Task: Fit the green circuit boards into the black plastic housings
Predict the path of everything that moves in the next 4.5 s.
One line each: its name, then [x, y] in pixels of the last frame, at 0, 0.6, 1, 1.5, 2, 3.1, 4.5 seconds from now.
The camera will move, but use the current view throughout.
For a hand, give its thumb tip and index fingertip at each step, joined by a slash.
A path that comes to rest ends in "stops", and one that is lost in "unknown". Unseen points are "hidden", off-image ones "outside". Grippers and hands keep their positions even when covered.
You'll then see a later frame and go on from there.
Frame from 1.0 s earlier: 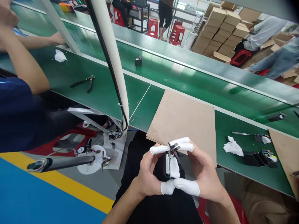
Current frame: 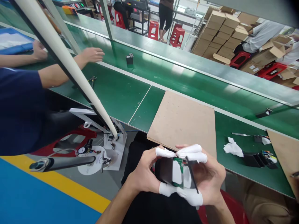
black plastic housing: [164, 170] [172, 167] [172, 168] [170, 169] [169, 168] [174, 166] [178, 169]
green circuit board with black plug cap: [182, 174] [197, 172] [193, 174] [190, 175] [188, 172] [187, 166] [204, 160]
left hand: [179, 192]/[174, 159] [187, 186]/[183, 154] [187, 189]/[183, 156] [186, 191]/[181, 157] [184, 188]/[180, 156] [191, 190]/[181, 154] [185, 195]/[177, 156]
right hand: [183, 187]/[190, 162] [193, 187]/[198, 159] [188, 186]/[195, 160] [186, 187]/[190, 162] [183, 185]/[189, 160] [181, 182]/[185, 155] [197, 172]/[204, 149]

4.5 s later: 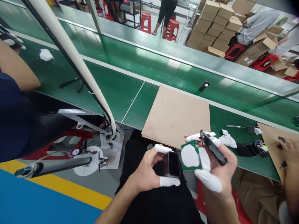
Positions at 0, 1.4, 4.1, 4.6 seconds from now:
black plastic housing: [171, 165] [167, 168] [169, 149] [186, 149]
green circuit board with black plug cap: [195, 156] [180, 171] [178, 148] [186, 133]
left hand: [179, 191]/[170, 153] [180, 191]/[172, 153] [166, 164]/[169, 140] [187, 141]/[182, 128]
right hand: [189, 168]/[195, 144] [174, 188]/[180, 158] [172, 161]/[178, 138] [215, 138]/[201, 129]

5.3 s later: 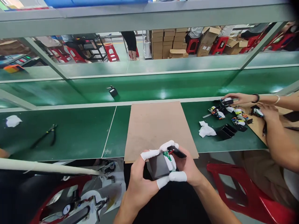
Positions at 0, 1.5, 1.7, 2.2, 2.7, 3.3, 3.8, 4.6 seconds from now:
black plastic housing: [158, 166] [161, 196] [153, 187] [156, 179] [156, 176] [158, 176] [156, 178] [153, 177]
green circuit board with black plug cap: [170, 160] hidden hidden [163, 175] [162, 174] [175, 180] [170, 183] [164, 183]
left hand: [168, 177]/[157, 155] [174, 211]/[150, 174] [162, 196]/[150, 172] [170, 189]/[160, 168] [172, 189]/[161, 163] [176, 190]/[164, 160] [177, 189]/[169, 162] [175, 187]/[166, 162]
right hand: [171, 183]/[163, 152] [160, 203]/[156, 172] [163, 197]/[160, 168] [164, 199]/[157, 167] [164, 198]/[159, 163] outside/[171, 167] [167, 213]/[165, 167] [162, 217]/[159, 167]

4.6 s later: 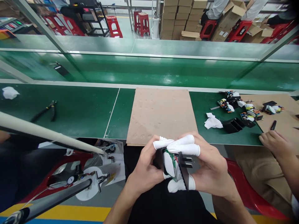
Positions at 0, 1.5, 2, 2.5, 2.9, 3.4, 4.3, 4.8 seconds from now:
black plastic housing: [160, 160] hidden hidden [211, 178] [203, 176] [177, 166] [177, 120] [179, 114]
green circuit board with black plug cap: [174, 166] hidden hidden hidden hidden [188, 170] [185, 123] [187, 120]

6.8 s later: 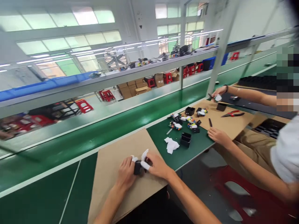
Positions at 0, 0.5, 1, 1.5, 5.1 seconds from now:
black plastic housing: [138, 168] [138, 169] [127, 166] [116, 173] hidden
green circuit board with black plug cap: [146, 163] [145, 165] [144, 165] [140, 168] hidden
left hand: [131, 169]/[136, 161] [132, 167]/[137, 165] [126, 166]/[126, 162] [108, 183]/[94, 180] unknown
right hand: [143, 165]/[143, 164] [144, 165]/[143, 168] [147, 162]/[148, 165] [140, 170]/[139, 173] unknown

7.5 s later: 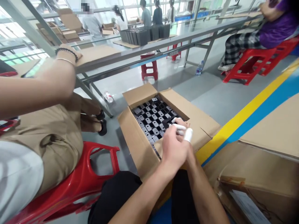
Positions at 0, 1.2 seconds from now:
bunch of black plastic housings: [174, 124] [195, 173]
left hand: [189, 130]/[186, 132] [183, 147]/[196, 151]
right hand: [169, 123]/[171, 124] [180, 126]/[182, 125]

